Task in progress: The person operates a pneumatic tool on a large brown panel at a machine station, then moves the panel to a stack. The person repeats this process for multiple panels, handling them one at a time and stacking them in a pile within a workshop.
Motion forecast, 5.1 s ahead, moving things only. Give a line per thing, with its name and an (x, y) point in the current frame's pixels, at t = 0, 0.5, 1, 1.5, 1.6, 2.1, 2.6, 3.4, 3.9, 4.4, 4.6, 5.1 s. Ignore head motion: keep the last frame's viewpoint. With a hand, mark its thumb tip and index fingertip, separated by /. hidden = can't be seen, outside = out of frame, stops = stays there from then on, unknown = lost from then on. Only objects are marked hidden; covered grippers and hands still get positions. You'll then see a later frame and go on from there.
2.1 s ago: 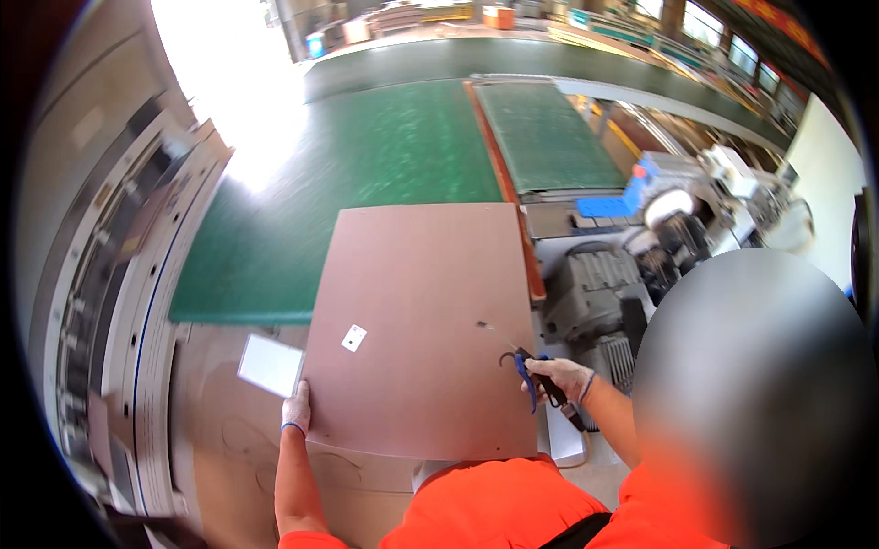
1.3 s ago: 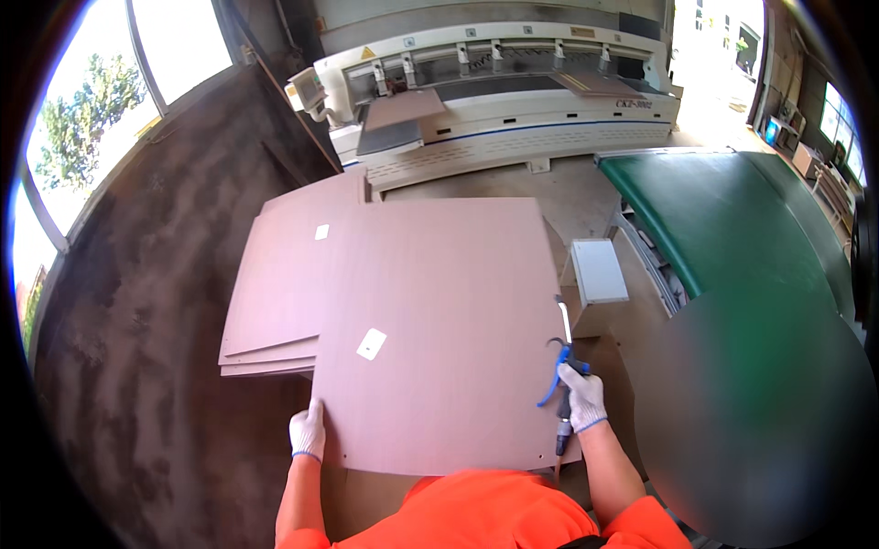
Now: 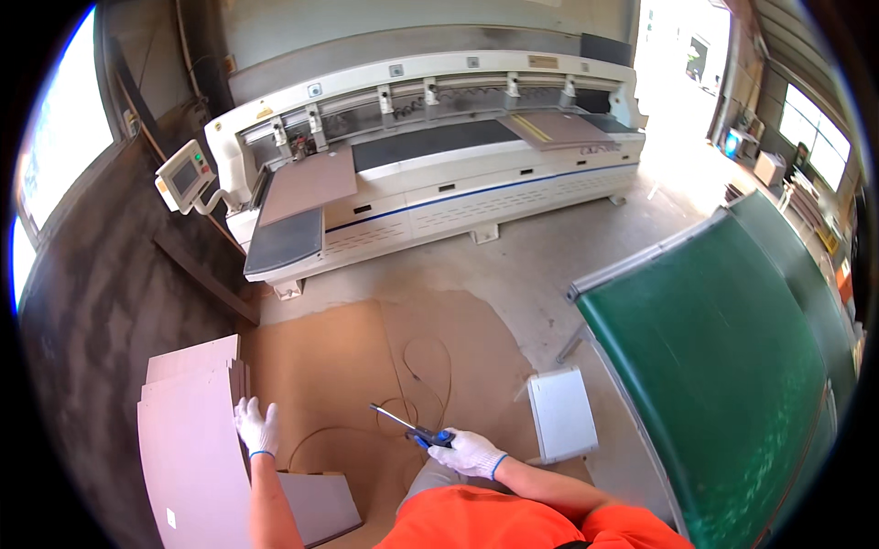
blue and black air blow gun: (429, 436) (460, 238) (454, 183) (422, 172) (420, 172) (392, 165) (386, 178) (527, 168) (582, 152) (568, 138) (554, 145) (424, 152)
brown grooved panel with white label: (310, 184) (310, 184) (310, 184) (308, 189) (313, 187) (329, 183) (349, 189) (497, 151) (548, 139) (548, 132) (541, 126) (541, 126)
left hand: (272, 410)/(254, 401) (355, 319)/(358, 326) (373, 223)/(377, 231) (334, 216)/(336, 220) (340, 218)/(340, 222) (345, 243)/(347, 249) (315, 245)/(323, 252) (443, 153)/(440, 161) (511, 152)/(511, 157) (439, 212)/(442, 215) (426, 223)/(429, 225) (357, 243)/(362, 243)
right hand: (432, 447)/(439, 443) (452, 245)/(455, 248) (451, 188)/(453, 191) (421, 174)/(422, 178) (418, 174)/(421, 179) (388, 166)/(390, 171) (382, 175)/(383, 184) (523, 166)/(524, 169) (579, 149)/(579, 153) (564, 137)/(564, 141) (548, 144)/(550, 148) (428, 156)/(429, 160)

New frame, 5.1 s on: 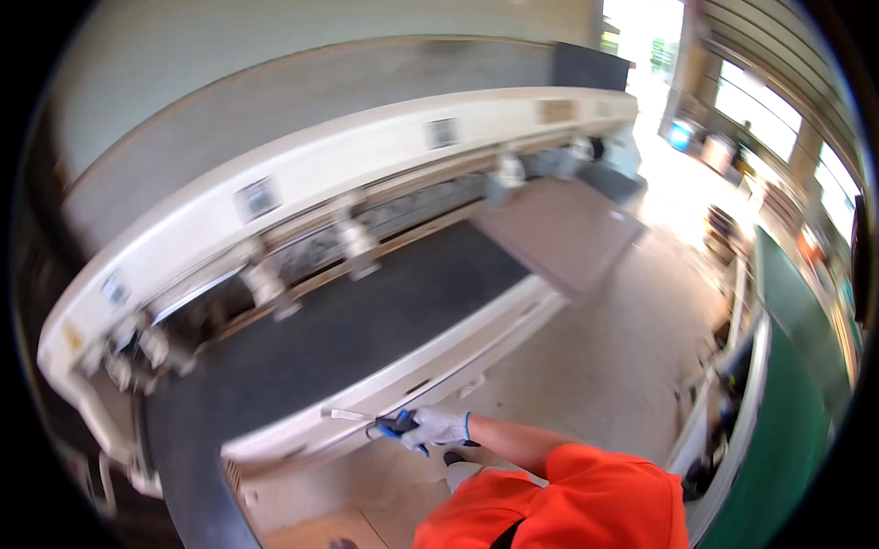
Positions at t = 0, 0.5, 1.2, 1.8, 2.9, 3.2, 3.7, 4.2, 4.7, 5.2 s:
blue and black air blow gun: (396, 424) (295, 500) outside hidden (222, 407) (257, 432) (237, 399) (226, 383) (165, 309) (300, 494)
brown panel with white label: hidden hidden hidden hidden (211, 515) (206, 475) (201, 451) (201, 444) (205, 449) (204, 455)
left hand: (325, 532)/(332, 532) outside unknown
right hand: (410, 443)/(411, 441) (307, 506)/(307, 504) outside unknown

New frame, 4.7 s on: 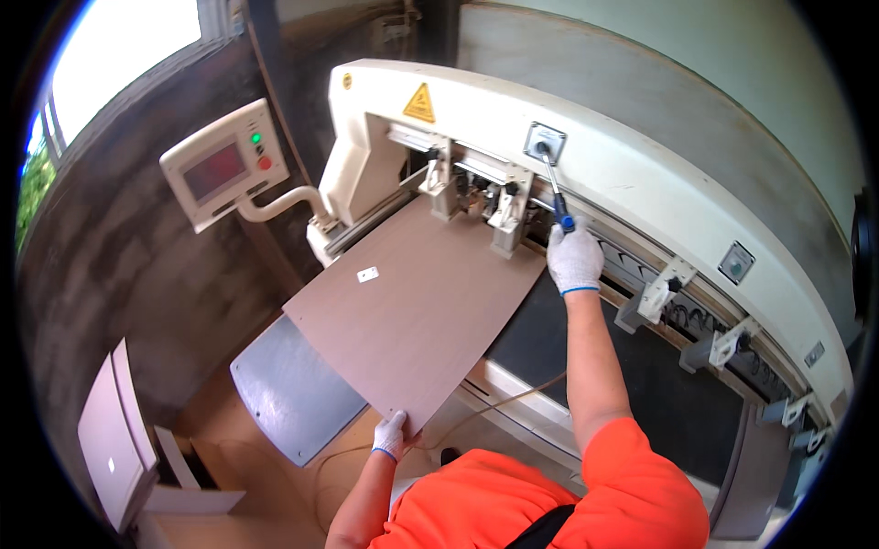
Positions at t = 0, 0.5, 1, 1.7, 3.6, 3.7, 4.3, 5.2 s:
blue and black air blow gun: (562, 211) (467, 444) (413, 499) (425, 516) (597, 457) (587, 460) (578, 458) (514, 487)
left hand: (402, 412)/(405, 415) (351, 456)/(358, 463) outside unknown
right hand: (559, 227)/(571, 230) (476, 451)/(475, 441) (429, 504)/(429, 494) (445, 521)/(440, 510) (578, 462)/(575, 467) (568, 466)/(566, 470) (564, 464)/(564, 470) (503, 498)/(515, 504)

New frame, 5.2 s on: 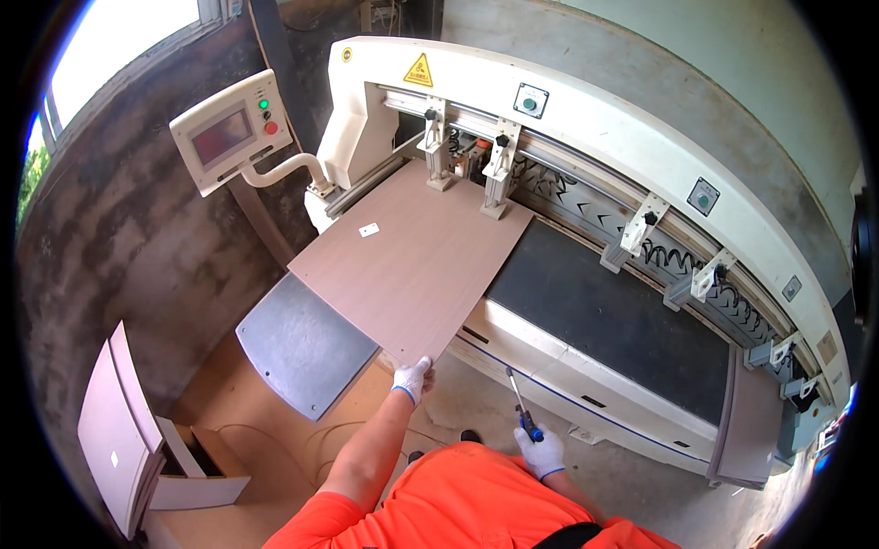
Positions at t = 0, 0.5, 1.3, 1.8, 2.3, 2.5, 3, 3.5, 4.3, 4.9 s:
blue and black air blow gun: (526, 420) (533, 417) (546, 413) (515, 379) (436, 313) (463, 324) (584, 399) (495, 367) (480, 302) (537, 150)
brown panel with white label: (412, 258) (412, 257) (413, 256) (386, 319) (335, 387) (347, 382) (455, 357) (432, 289) (414, 258) (416, 263)
left hand: (429, 358)/(429, 367) (428, 358)/(428, 366) (428, 357)/(427, 364) (311, 432)/(315, 440) (345, 480)/(352, 481) (340, 472)/(345, 471) (380, 458)/(383, 458) (422, 392)/(429, 397) (410, 361)/(416, 365) (381, 379)/(386, 374)
right hand: (517, 431)/(528, 439) (524, 429)/(536, 436) (536, 424)/(546, 428) (503, 384)/(507, 390) (427, 325)/(439, 325) (457, 338)/(467, 337) (568, 399)/(571, 401) (482, 371)/(484, 374) (470, 301)/(472, 309) (532, 164)/(543, 174)

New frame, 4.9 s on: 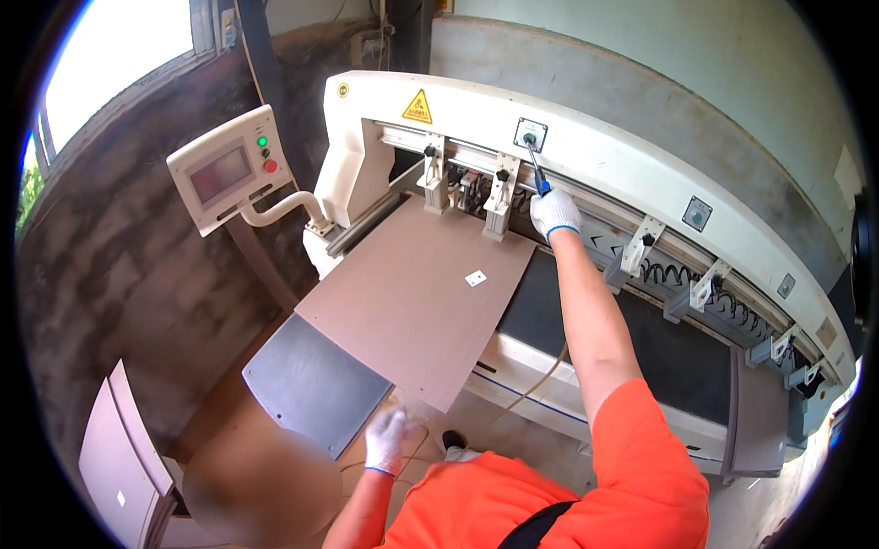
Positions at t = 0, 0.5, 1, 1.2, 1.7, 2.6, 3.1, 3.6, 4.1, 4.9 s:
blue and black air blow gun: (541, 184) (591, 439) (587, 451) (574, 425) (558, 347) hidden hidden (499, 512) (592, 393) (581, 458)
right hand: (538, 199)/(548, 207) (585, 435)/(584, 445) (585, 461)/(585, 465) (567, 439)/(571, 441) (556, 358)/(561, 365) (532, 542)/(527, 533) outside/(533, 543) (507, 520)/(509, 509) (588, 401)/(591, 403) (578, 471)/(582, 472)

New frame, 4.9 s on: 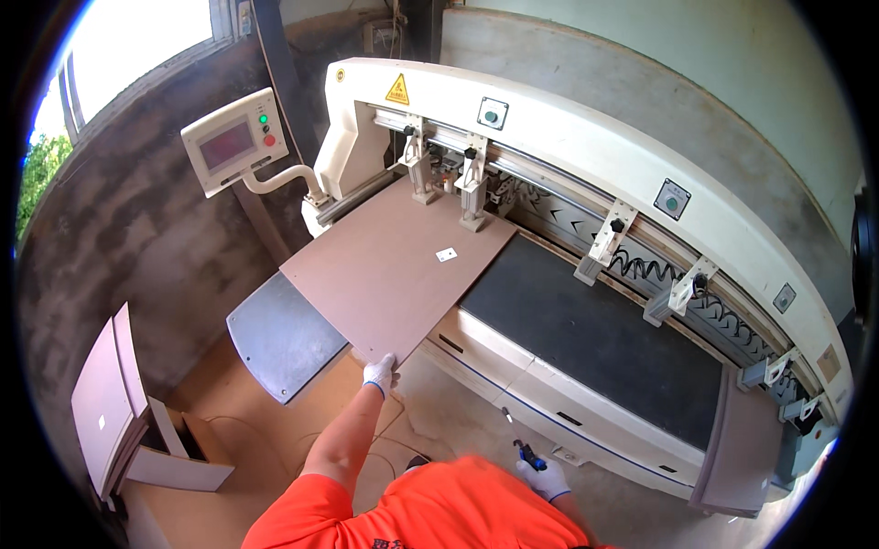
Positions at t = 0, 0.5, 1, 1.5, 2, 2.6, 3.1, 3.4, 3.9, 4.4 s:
blue and black air blow gun: (527, 452) (493, 462) (521, 455) (525, 449) (495, 393) (598, 521) (671, 540) (712, 509) (717, 491) (489, 441)
brown panel with white label: (398, 265) (397, 267) (393, 266) (392, 264) (381, 357) (549, 433) (699, 476) (745, 463) (743, 440) hidden
left hand: (392, 352)/(394, 361) (386, 342)/(385, 348) (384, 342)/(385, 341) (383, 340)/(385, 339) (324, 447)/(329, 447) (402, 404)/(400, 413) (640, 460)/(631, 463) (624, 474)/(615, 476) (431, 500)/(425, 499) (298, 458)/(302, 461)
right hand: (520, 464)/(528, 467) (481, 470)/(494, 474) (508, 462)/(515, 471) (512, 456)/(514, 469) (495, 387)/(486, 399) (599, 510)/(592, 509) (678, 535)/(672, 534) (711, 504)/(706, 506) (715, 488)/(707, 491) (480, 455)/(481, 448)

